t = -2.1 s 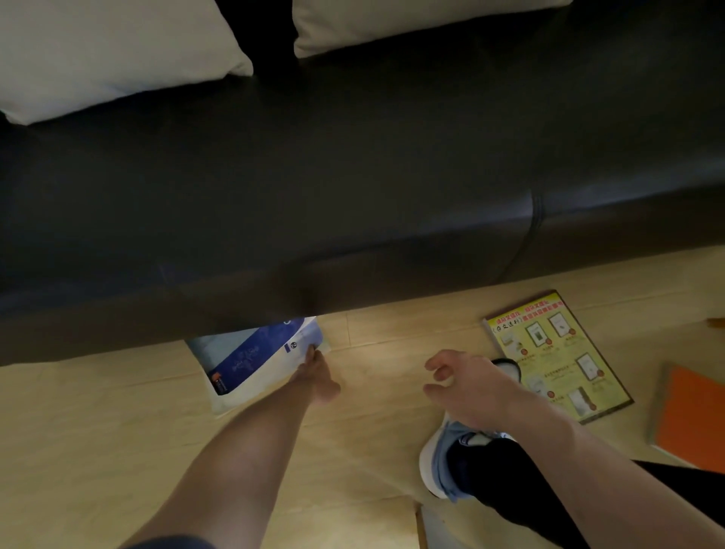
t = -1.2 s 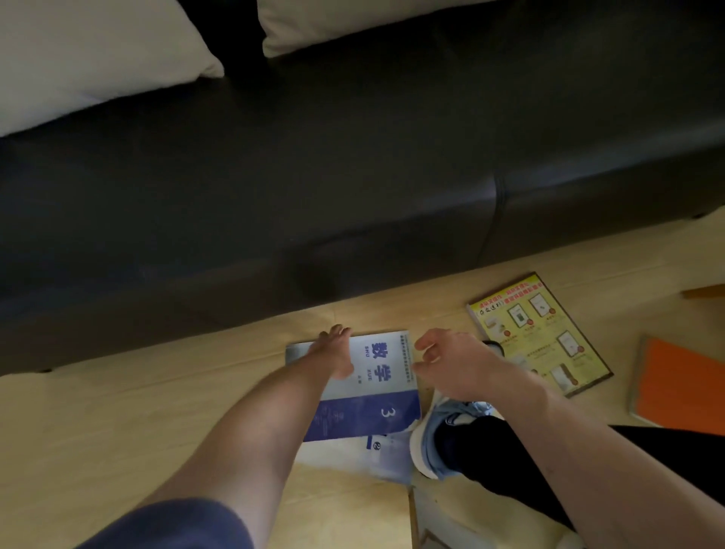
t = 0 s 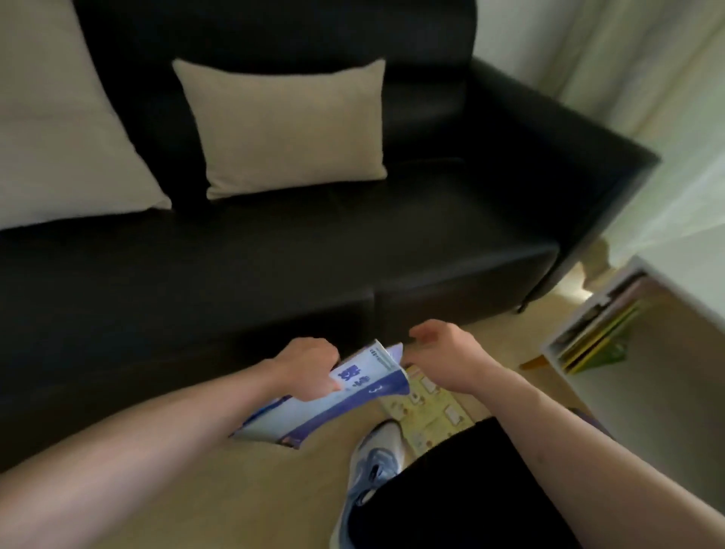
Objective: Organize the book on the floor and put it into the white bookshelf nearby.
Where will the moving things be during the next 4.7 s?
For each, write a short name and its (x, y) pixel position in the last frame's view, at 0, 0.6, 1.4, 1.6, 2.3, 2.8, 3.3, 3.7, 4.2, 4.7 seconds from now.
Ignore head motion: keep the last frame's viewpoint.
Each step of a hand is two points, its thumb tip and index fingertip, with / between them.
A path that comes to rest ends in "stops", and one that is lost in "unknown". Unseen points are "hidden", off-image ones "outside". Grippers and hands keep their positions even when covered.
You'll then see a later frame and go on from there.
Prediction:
blue and white textbooks: (328, 402) (612, 323) (603, 353) (600, 342) (616, 354) (595, 341) (561, 343) (570, 335) (564, 336) (562, 333)
green and yellow English textbooks: (606, 343) (606, 343) (606, 343) (606, 343) (606, 343) (606, 343) (597, 343) (576, 357) (585, 361) (572, 362)
left hand: (344, 381)/(327, 375) (676, 280)/(631, 270) (617, 298)/(592, 317) (582, 279)/(581, 285) (671, 311)/(630, 311) (618, 289)/(602, 291) (596, 291)/(585, 295) (598, 287)/(590, 292) (592, 290)/(585, 295) (586, 291)/(577, 293)
right hand: (403, 351)/(409, 331) (640, 342)/(655, 330) (637, 372)/(629, 357) (649, 367)/(649, 348) (623, 352)/(604, 323) (621, 373)/(618, 338) (646, 343)/(678, 303) (633, 308)/(654, 279) (664, 310)/(664, 306) (638, 299)/(650, 280)

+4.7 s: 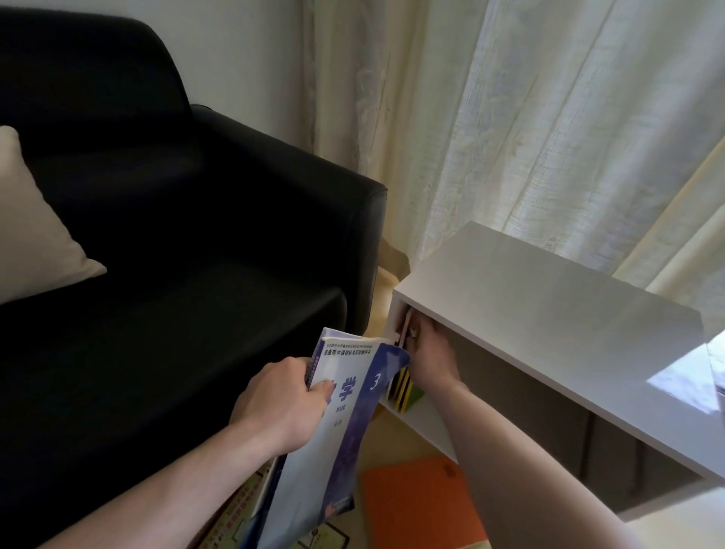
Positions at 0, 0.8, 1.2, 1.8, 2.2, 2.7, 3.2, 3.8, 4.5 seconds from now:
blue and white textbooks: (323, 441) (316, 440) (323, 438) (371, 427) (394, 417) (418, 350) (410, 339) (408, 342) (407, 335)
green and yellow English textbooks: (410, 391) (452, 372) (481, 379) (490, 407) (495, 425) (510, 413) (519, 402) (508, 394) (484, 381)
blue and yellow book: hidden (405, 350) (412, 348) (445, 354) (446, 388) (446, 386) (444, 386) (432, 376) (416, 368)
left hand: (333, 374)/(330, 376) (324, 373)/(325, 372) (330, 373)/(329, 377) (370, 362)/(367, 361) (400, 359)/(396, 361) (415, 354)/(410, 351) (407, 338)/(403, 350) (407, 353)/(392, 350) (402, 349)/(401, 353)
right hand: (404, 341)/(408, 317) (417, 332)/(416, 328) (421, 341)/(418, 317) (453, 360)/(449, 359) (475, 371)/(469, 374) (477, 381)/(466, 343) (462, 365)/(464, 359) (450, 349)/(443, 360) (415, 374)/(423, 346)

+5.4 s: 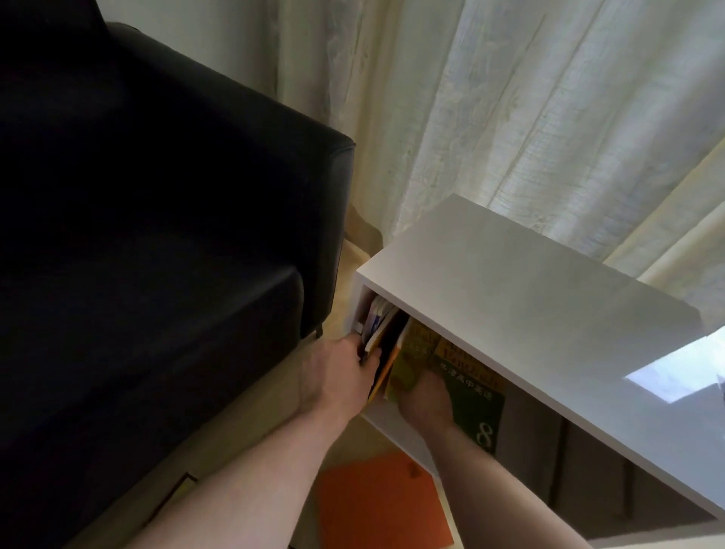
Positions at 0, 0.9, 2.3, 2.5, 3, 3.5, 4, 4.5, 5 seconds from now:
green and yellow English textbooks: (459, 391) (464, 394) (481, 412) (487, 407) (439, 376) (410, 382) (409, 368) (398, 361) (394, 369)
blue and yellow book: (387, 357) (389, 334) (391, 335) (390, 336) (392, 333) (391, 331) (390, 329) (390, 327) (382, 340)
left hand: (379, 344)/(369, 348) (383, 332)/(371, 342) (384, 331)/(368, 331) (383, 331)/(368, 334) (384, 330)/(362, 345) (424, 342)/(394, 371) (421, 345)/(411, 366) (401, 361)/(383, 357) (395, 358)/(368, 366)
right hand: (394, 374)/(400, 368) (405, 391)/(448, 378) (436, 455)/(462, 417) (477, 433)/(473, 433) (440, 413)/(443, 399) (408, 421)/(413, 414) (387, 406)/(410, 377) (360, 415)/(381, 390) (374, 425)/(402, 382)

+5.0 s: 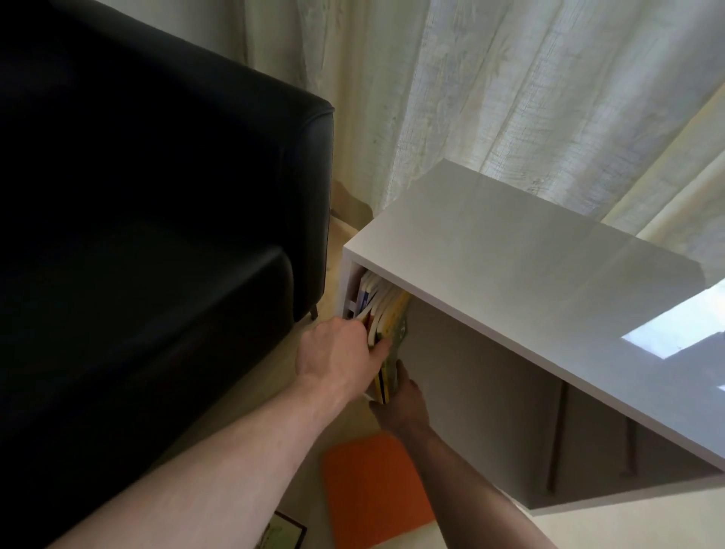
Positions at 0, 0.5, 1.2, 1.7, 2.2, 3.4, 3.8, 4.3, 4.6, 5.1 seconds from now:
blue and white textbooks: (368, 297) (362, 332) stops
magazine with yellow back and illustrated front: (283, 533) (283, 533) (283, 533) (283, 533) (283, 533) outside outside outside outside (412, 407)
blue and yellow book: (376, 317) (369, 352) stops
left hand: (391, 334)/(363, 344) (369, 346)/(340, 355) (378, 449)/(361, 437) outside/(245, 520) outside outside/(141, 529) outside outside/(226, 518) outside (298, 395)/(270, 331)
right hand: (375, 402)/(400, 358) (386, 428)/(403, 378) outside/(490, 497) outside/(416, 534) outside/(331, 488) outside/(350, 533) outside/(378, 526) outside/(416, 492) outside/(438, 515) outside/(575, 496)

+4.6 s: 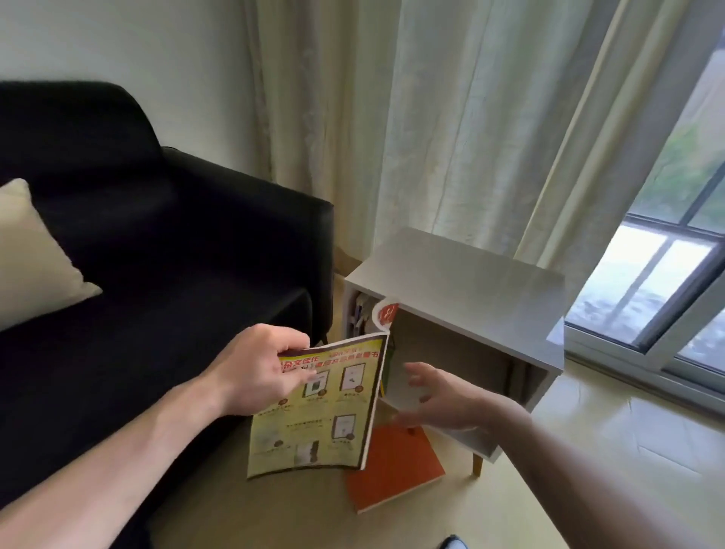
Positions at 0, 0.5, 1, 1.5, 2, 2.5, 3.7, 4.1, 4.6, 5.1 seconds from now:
magazine with yellow back and illustrated front: (319, 405) (378, 331) (521, 258) (496, 310) (512, 329) stops
left hand: (321, 371)/(308, 377) (336, 295)/(327, 282) (355, 337)/(351, 316) (416, 379)/(419, 363) (562, 448)/(566, 432) outside outside outside outside outside
right hand: (389, 416)/(391, 370) (416, 329)/(411, 318) (526, 296)/(522, 262) (513, 347)/(498, 320) (601, 517)/(611, 485) outside outside outside outside outside

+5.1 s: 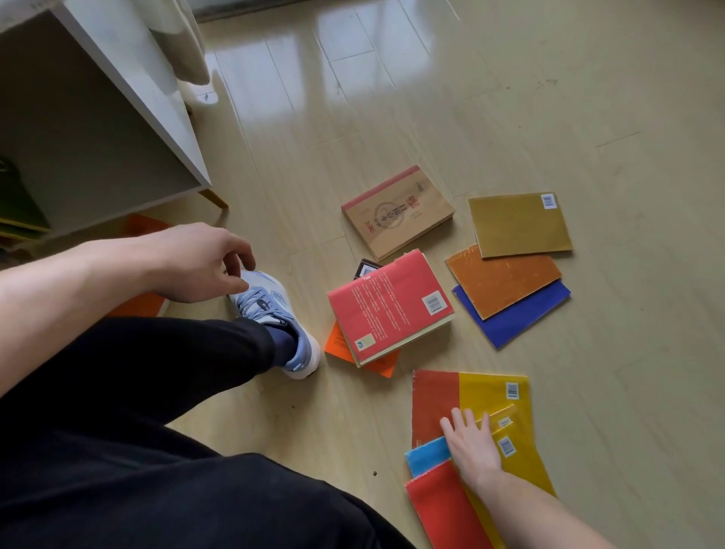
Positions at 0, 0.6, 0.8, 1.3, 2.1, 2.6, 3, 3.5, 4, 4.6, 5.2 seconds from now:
red, blue and yellow workbooks: (476, 487) (445, 400) (379, 328) outside outside outside outside outside outside outside outside
left hand: (250, 281)/(256, 266) (277, 268)/(283, 250) (283, 253)/(277, 239) outside outside outside outside outside outside outside outside
right hand: (467, 442)/(447, 405) (418, 394)/(416, 372) (365, 298)/(365, 280) outside outside outside outside outside outside outside outside

